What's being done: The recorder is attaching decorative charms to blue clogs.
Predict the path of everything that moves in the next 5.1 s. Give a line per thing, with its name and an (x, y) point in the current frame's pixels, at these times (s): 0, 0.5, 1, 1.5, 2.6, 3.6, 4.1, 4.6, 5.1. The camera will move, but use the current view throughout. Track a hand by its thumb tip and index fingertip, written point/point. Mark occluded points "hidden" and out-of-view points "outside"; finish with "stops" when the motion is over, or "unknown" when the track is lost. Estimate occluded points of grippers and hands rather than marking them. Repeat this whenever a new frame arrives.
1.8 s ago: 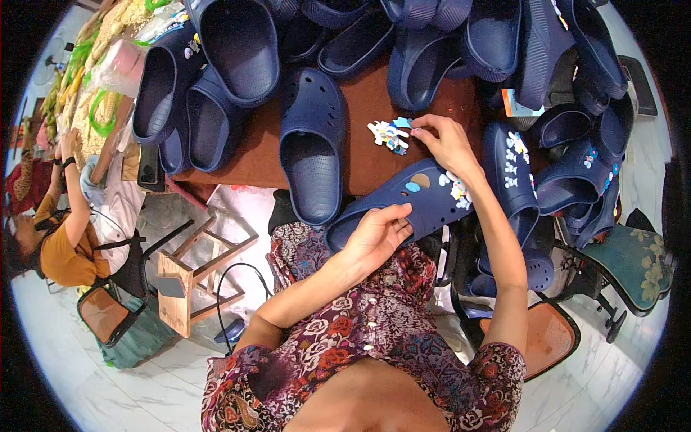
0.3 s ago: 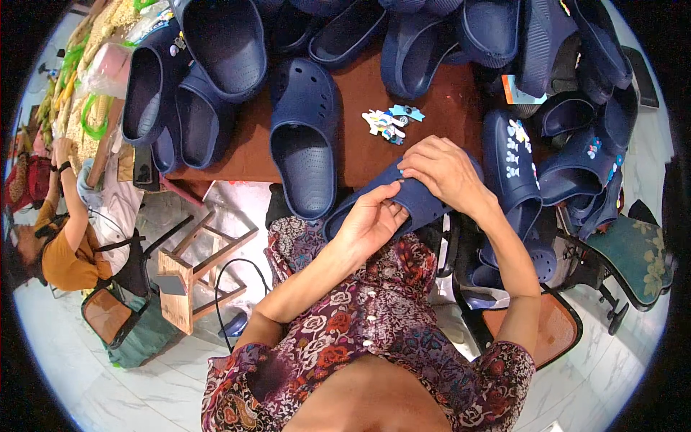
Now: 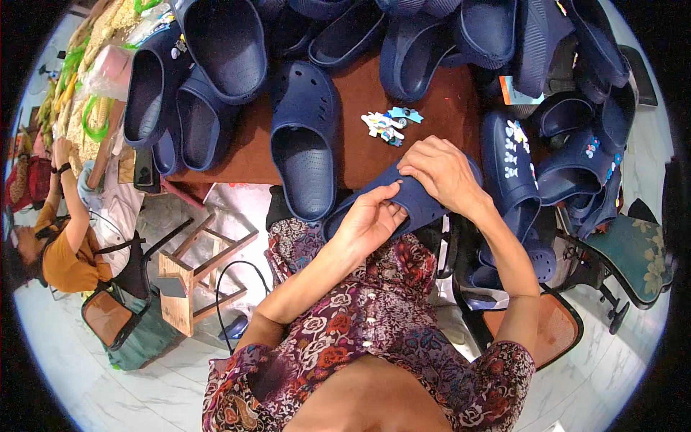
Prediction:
round brown charm: (421, 172) (421, 172) (421, 172) (421, 172) (421, 172) (413, 169) (409, 167) (438, 140) hidden
left hand: (394, 184)/(400, 177) (395, 185)/(399, 176) (397, 186)/(400, 177) (395, 187)/(399, 177) (403, 182)/(417, 173) (403, 182)/(410, 172) (403, 181)/(410, 170) (410, 192)/(417, 183) (390, 184)/(401, 173)
right hand: (409, 174)/(411, 168) (406, 167)/(411, 166) (411, 176)/(411, 169) (404, 171)/(408, 166) (435, 156)/(431, 138) (417, 170)/(419, 164) (412, 160)/(420, 160) (441, 131)/(434, 136) (407, 124)/(402, 113)

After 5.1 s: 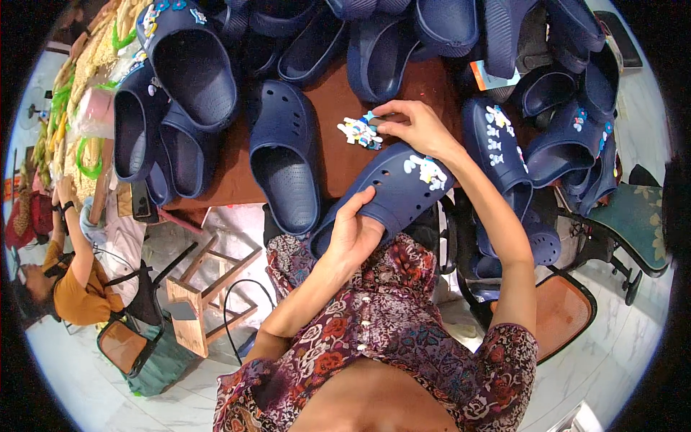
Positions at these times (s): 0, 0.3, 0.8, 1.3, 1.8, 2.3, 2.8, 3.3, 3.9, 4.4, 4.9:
navy blue clog: (387, 197) (385, 198) (380, 193) (375, 191) (374, 191) (374, 190) (381, 200) (381, 199) (376, 201) (376, 199) (383, 197)
small white bunny charm: (437, 185) (437, 185) (437, 185) (431, 169) (431, 172) (429, 174) (406, 128) (390, 133) stops
small light blue charm: (429, 159) (429, 159) (429, 159) (429, 159) (429, 159) (429, 159) (429, 159) (429, 159) hidden hidden (427, 142)
left hand: (372, 188)/(384, 175) (381, 190)/(391, 174) (378, 190)/(387, 171) (396, 199)/(399, 179) (390, 212)/(398, 183) (388, 204)/(388, 202) (395, 211)/(399, 206) (392, 206)/(400, 192) (392, 208)/(398, 188) (392, 211)/(400, 196) (395, 215)/(399, 196)
right hand: (383, 126)/(378, 116) (427, 139)/(421, 128) (434, 185)/(442, 162) (427, 183)/(431, 160) (427, 186)/(435, 166) (429, 184)/(444, 177) (411, 136)/(416, 125) (412, 141)/(412, 126) (406, 172)/(408, 160) (404, 170)/(409, 163) (436, 134)/(435, 132)

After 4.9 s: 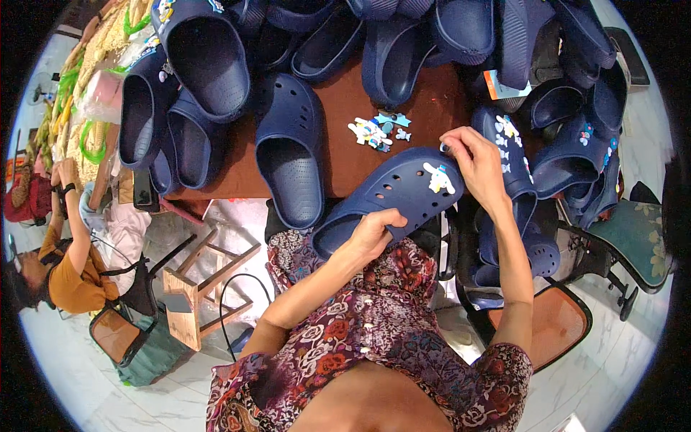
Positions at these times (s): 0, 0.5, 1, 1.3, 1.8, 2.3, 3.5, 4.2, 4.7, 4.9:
navy blue clog: (391, 200) (388, 203) (384, 205) (382, 204) (374, 209) (381, 214) (422, 175) (560, 247) (520, 283) (516, 286)
small light blue charm: (444, 148) (408, 121) hidden hidden hidden hidden hidden hidden hidden hidden
large white cartoon dog charm: (438, 178) (438, 178) (434, 175) (441, 182) (436, 185) (408, 128) hidden hidden hidden hidden
left hand: (402, 219)/(406, 200) (397, 217)/(401, 199) (399, 215)/(409, 189) (398, 219)/(408, 196) (400, 214)/(405, 198) (407, 207)/(407, 201) (408, 193)/(418, 181) (433, 238)/(441, 221) (423, 229)/(433, 216) (426, 230)/(436, 217)
right hand: (448, 140)/(447, 139) (412, 120)/(410, 120) (433, 185)/(438, 160) (431, 189)/(444, 169) (430, 187)/(444, 175) (411, 130)/(418, 121) (385, 245)/(405, 222) (540, 262)/(535, 252) (509, 285)/(505, 281) (505, 290)/(501, 290)

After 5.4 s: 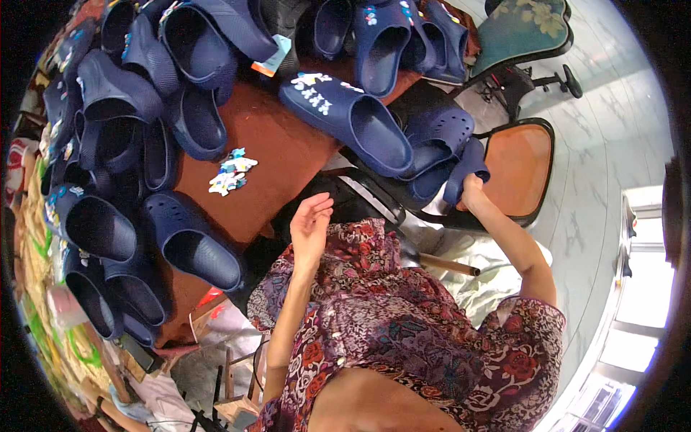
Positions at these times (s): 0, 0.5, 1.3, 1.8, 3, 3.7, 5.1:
navy blue clog with row of bunny charms: (348, 122) (348, 122) (297, 164) (272, 175) (272, 178) (272, 183) (281, 191)
round swirl lollipop charm: hidden hidden hidden (288, 147) (288, 147) hidden (288, 181)
left hand: (326, 213)/(327, 195) (335, 212)/(335, 198) (294, 212)/(288, 193) (299, 177)/(294, 160) (305, 172)/(311, 170) (304, 162)/(302, 154) (273, 189)/(283, 177)
right hand: (466, 173)/(464, 180) (412, 142)/(414, 120) (332, 162)/(332, 136) (327, 139)/(326, 139) (324, 134)/(320, 143) (220, 164)/(231, 156) (305, 186)/(287, 168)

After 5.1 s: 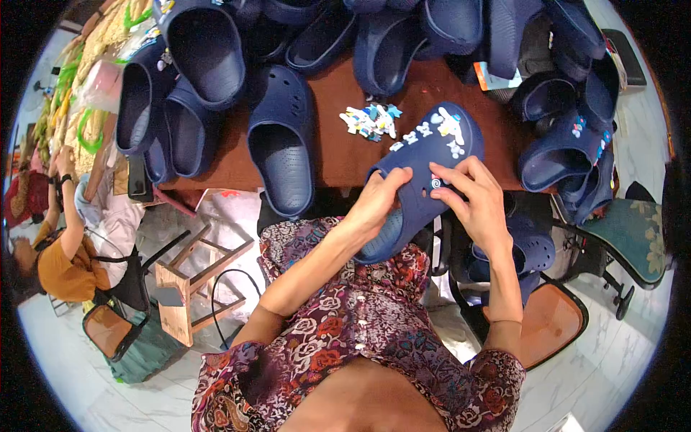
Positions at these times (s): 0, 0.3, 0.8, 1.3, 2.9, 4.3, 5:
navy blue clog with row of bunny charms: (419, 181) (418, 182) (418, 180) (413, 189) (405, 190) (404, 196) (399, 200)
left hand: (407, 170)/(418, 166) (411, 172)/(424, 170) (403, 167)/(415, 166) (398, 173)/(411, 167) (385, 163)/(409, 165) (401, 184)/(413, 178) (395, 185)/(415, 185)
right hand: (436, 196)/(437, 168) (437, 195)/(448, 183) (433, 193)/(446, 186) (440, 145)/(450, 137) (436, 206)/(435, 181) (434, 187)/(435, 174) (400, 101)/(399, 100)

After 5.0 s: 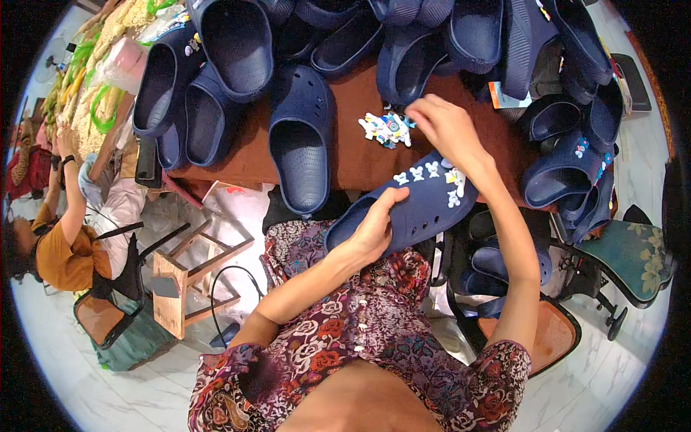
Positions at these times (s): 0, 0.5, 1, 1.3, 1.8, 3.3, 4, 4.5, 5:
navy blue clog with row of bunny charms: (408, 207) (408, 212) (390, 208) (392, 205) (396, 201) (398, 203) (397, 203) (398, 205) (402, 199)
small white bunny charm: (417, 173) (417, 173) (417, 173) (417, 173) (417, 173) (417, 173) (420, 156) (392, 125) hidden
left hand: (406, 192)/(424, 195) (393, 190)/(415, 193) (397, 189)/(409, 184) (396, 188)/(405, 182) (395, 186)/(403, 184) (398, 179)/(414, 178) (398, 174)/(410, 173) (397, 177)/(415, 175) (392, 173)/(416, 173)
right hand: (417, 113)/(416, 112) (415, 120)/(411, 115) (415, 203)/(409, 176) (414, 195)/(409, 176) (407, 180)/(409, 174) (431, 194)/(426, 165) (424, 167)/(426, 160) (398, 134)/(395, 122) (434, 131)/(432, 122)

